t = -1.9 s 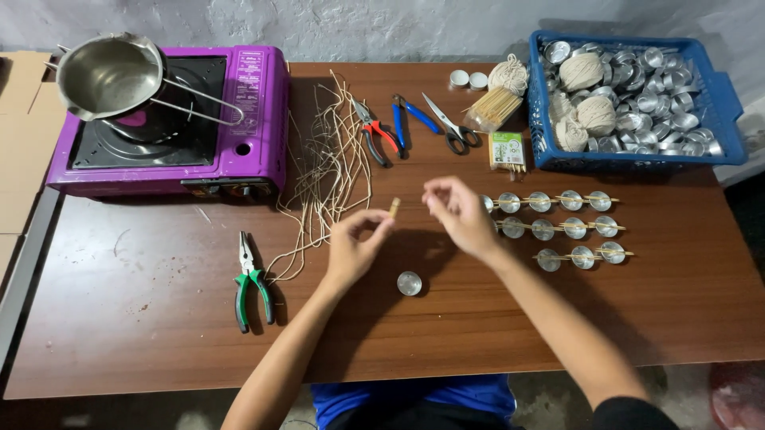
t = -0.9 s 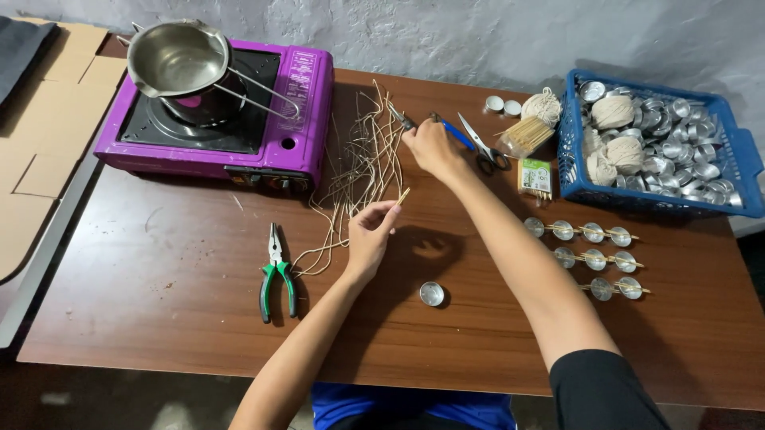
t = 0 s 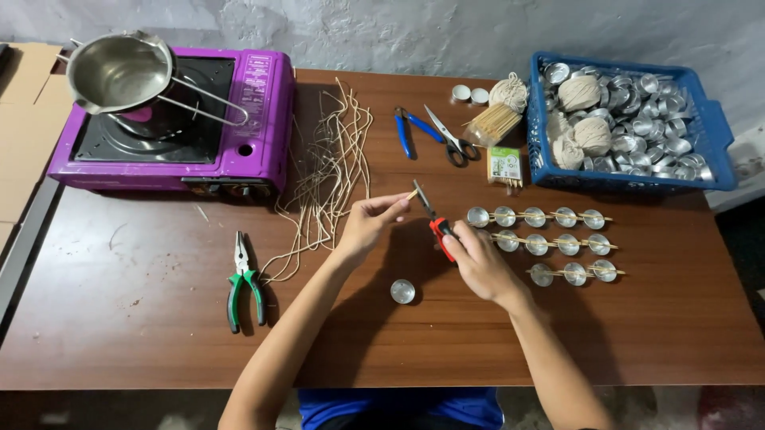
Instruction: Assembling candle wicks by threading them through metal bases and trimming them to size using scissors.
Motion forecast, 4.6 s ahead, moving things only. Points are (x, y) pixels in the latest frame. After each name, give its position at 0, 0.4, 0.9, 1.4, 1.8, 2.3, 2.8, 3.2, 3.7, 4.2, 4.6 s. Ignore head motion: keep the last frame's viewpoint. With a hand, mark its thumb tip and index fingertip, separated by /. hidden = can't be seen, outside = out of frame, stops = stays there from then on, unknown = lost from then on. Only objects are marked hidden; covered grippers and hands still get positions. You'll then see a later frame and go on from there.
right hand: (446, 238)/(456, 253) (438, 247)/(445, 258) (433, 248)/(437, 252) (434, 250)/(440, 247) (434, 250)/(438, 246) (433, 253)/(437, 241) (435, 252)/(443, 243) (435, 250)/(444, 243) (434, 251)/(441, 244) (428, 246)/(439, 242) (435, 251)/(442, 248)

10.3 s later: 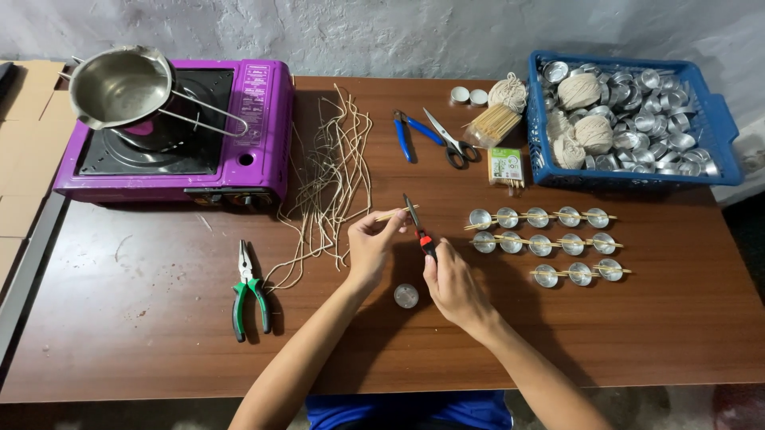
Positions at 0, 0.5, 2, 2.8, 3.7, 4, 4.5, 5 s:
small wooden stick wick holder: (398, 214) (399, 216) (402, 214) (403, 215) (397, 213) (395, 213) (386, 231) (371, 248)
red and black pliers: (424, 239) (427, 240) (425, 239) (428, 239) (438, 231) (440, 230) (460, 214) (435, 178)
left hand: (406, 212)/(404, 208) (408, 212)/(405, 207) (410, 212)/(408, 209) (413, 214)/(412, 211) (403, 211)/(405, 214) (400, 212)/(402, 217) (388, 237)/(380, 232) (368, 251)/(367, 244)
right hand: (426, 258)/(432, 252) (426, 258)/(432, 253) (427, 258)/(434, 258) (429, 259)/(435, 254) (439, 249)/(441, 250) (440, 247)/(439, 247) (464, 239)/(459, 243) (435, 204)/(444, 198)

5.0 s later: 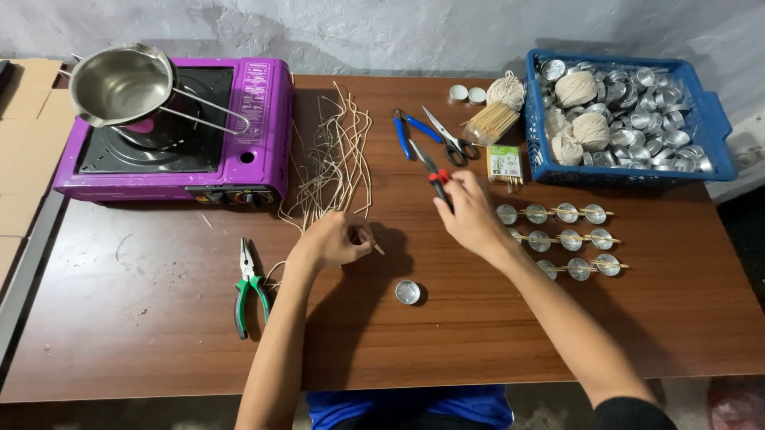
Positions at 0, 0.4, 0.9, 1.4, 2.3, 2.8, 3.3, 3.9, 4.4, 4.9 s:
red and black pliers: (436, 176) (378, 135) stops
black-handled scissors: (451, 140) (451, 140) (451, 140) (451, 140) (451, 140) (451, 140) (451, 140) (446, 138) (447, 137) (468, 135)
long waxed wick string: hidden hidden hidden hidden hidden hidden hidden (353, 246) (346, 228) (357, 195)
left hand: (371, 248)/(370, 241) (361, 249)/(355, 243) (370, 245)/(364, 239) (342, 233)/(338, 217) (340, 218)/(337, 213) (292, 234)/(283, 231) (344, 259)/(348, 251) (354, 251)/(359, 239) (369, 234)/(367, 229) (377, 195)/(379, 187)
right hand: (436, 201)/(445, 194) (374, 162)/(384, 151) (363, 159)/(385, 144) (469, 157)/(477, 147) (458, 160)/(462, 155) (457, 156)/(463, 152) (455, 156)/(461, 153) (453, 155)/(465, 155) (454, 155)/(465, 156) (452, 182)/(459, 145)

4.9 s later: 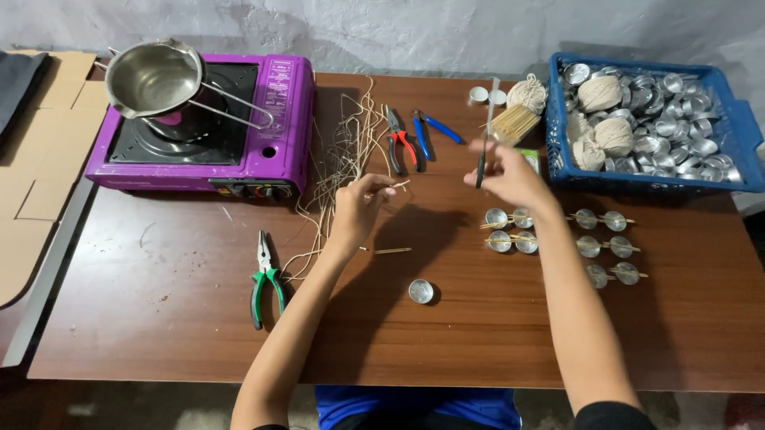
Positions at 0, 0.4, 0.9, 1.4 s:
black-handled scissors: (486, 135) (466, 200) (447, 176) (440, 174)
long waxed wick string: (373, 191) (378, 196) (386, 202) (388, 209)
left hand: (392, 192)/(395, 184) (397, 197)/(398, 190) (402, 203)/(398, 192) (397, 212)/(397, 203)
right hand: (468, 182)/(476, 146) (447, 220)/(444, 214) (410, 206)/(420, 185) (413, 205)/(418, 181)

